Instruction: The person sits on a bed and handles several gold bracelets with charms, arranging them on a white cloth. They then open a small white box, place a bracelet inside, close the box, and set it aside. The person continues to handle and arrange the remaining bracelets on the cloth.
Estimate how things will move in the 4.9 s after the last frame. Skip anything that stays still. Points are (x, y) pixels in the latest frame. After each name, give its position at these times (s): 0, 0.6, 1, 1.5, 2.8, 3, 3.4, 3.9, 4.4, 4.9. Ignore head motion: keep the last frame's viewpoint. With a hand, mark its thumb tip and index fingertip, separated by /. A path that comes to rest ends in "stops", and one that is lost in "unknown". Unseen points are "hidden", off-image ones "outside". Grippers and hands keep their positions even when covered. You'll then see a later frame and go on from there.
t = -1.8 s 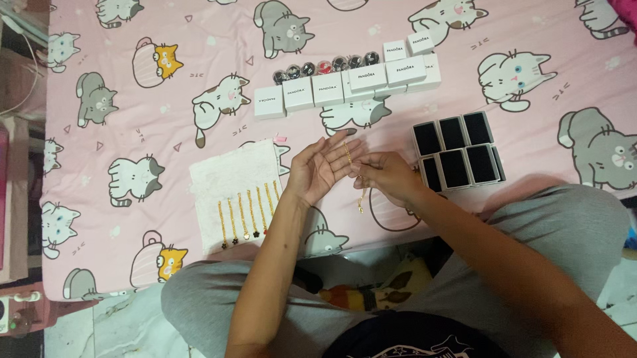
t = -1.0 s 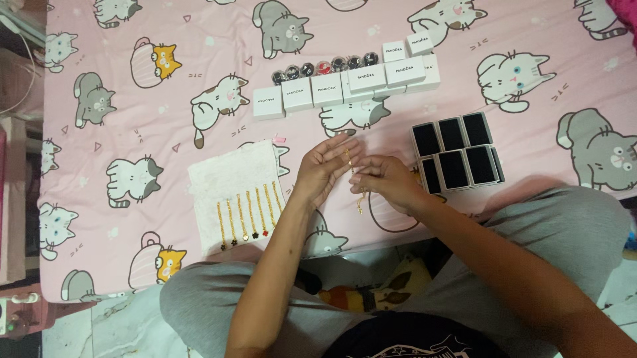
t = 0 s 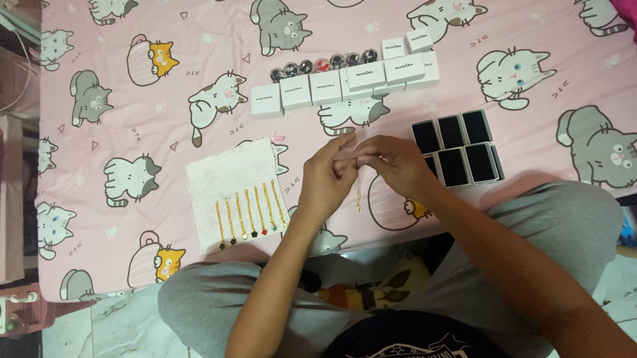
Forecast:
thin gold chain with small pendant: (358, 199) (359, 199) (359, 200) (361, 200) (363, 197) (362, 198) (361, 198) (360, 198) (362, 198) (339, 168)
left hand: (352, 165)/(350, 136) (350, 167)/(353, 147) (349, 165)/(353, 152) (347, 168)/(352, 160) (351, 170)/(352, 174) (351, 172)/(355, 174) (351, 171)/(354, 171) (353, 171)/(354, 169) (326, 161)/(330, 160) (271, 157)/(277, 156)
right hand: (360, 160)/(356, 155) (360, 165)/(357, 161) (360, 167)/(354, 160) (365, 165)/(364, 161) (362, 174)/(362, 167) (362, 175)/(362, 169) (361, 173)/(362, 168) (360, 167)/(364, 163) (371, 156)/(368, 141) (399, 120)/(395, 115)

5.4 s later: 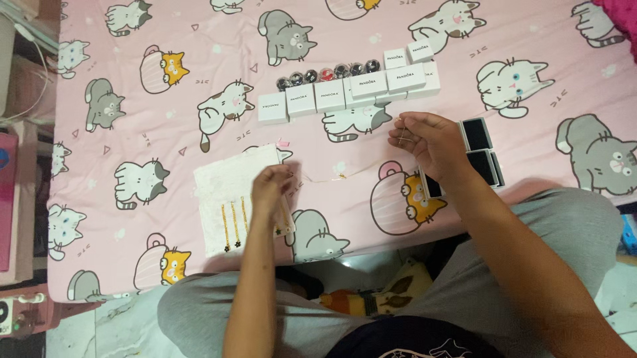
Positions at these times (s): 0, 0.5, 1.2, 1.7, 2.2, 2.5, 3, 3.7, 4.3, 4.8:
thin gold chain with small pendant: (341, 177) (340, 178) (341, 176) (343, 177) (354, 174) (347, 174) (344, 182) (345, 184) (341, 183) (347, 184)
left hand: (283, 172)/(288, 170) (300, 180)/(305, 180) (293, 191)/(299, 189) (291, 187)/(294, 183) (308, 188)/(314, 188) (312, 187)/(317, 188) (307, 189)/(312, 192) (294, 183)/(300, 178) (310, 185)/(318, 186) (330, 177)/(348, 175)
right hand: (412, 118)/(403, 117) (410, 117)/(405, 113) (350, 143)/(345, 140) (355, 177)/(354, 176) (367, 168)/(370, 168) (366, 162)/(369, 161) (393, 171)/(394, 173) (361, 181)/(363, 183) (368, 184)/(373, 184) (356, 193)/(356, 189)

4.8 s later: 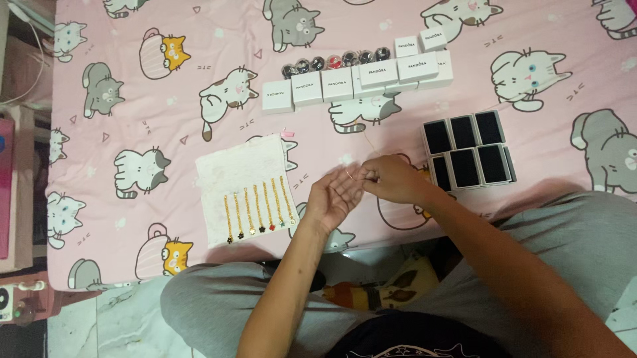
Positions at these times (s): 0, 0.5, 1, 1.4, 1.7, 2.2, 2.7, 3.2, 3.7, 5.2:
left hand: (336, 169)/(355, 167) (335, 166)/(347, 161) (314, 158)/(331, 152) (281, 153)/(290, 148) (308, 156)/(323, 152) (344, 175)/(356, 175) (343, 168)/(356, 163) (308, 154)/(318, 148) (281, 149)/(287, 141) (333, 159)/(345, 154)
right hand: (364, 186)/(364, 182) (348, 181)/(345, 178) (358, 179)/(354, 184) (370, 176)/(366, 180) (365, 174)/(361, 181) (359, 170)/(356, 177) (358, 179)/(358, 187) (357, 180)/(356, 188) (362, 181)/(358, 188) (356, 181)/(354, 190)

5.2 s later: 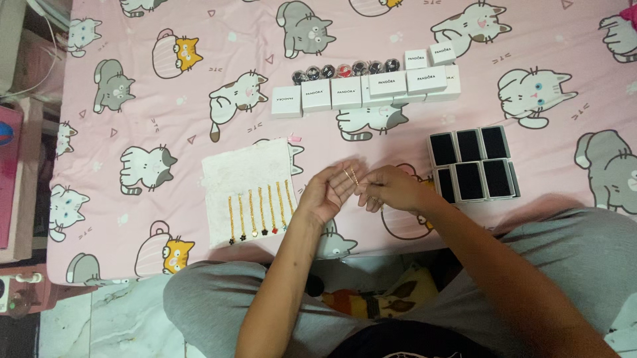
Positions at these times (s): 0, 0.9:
left hand: (339, 165)/(350, 161) (324, 160)/(339, 158)
right hand: (361, 189)/(358, 197) (375, 154)/(367, 160)

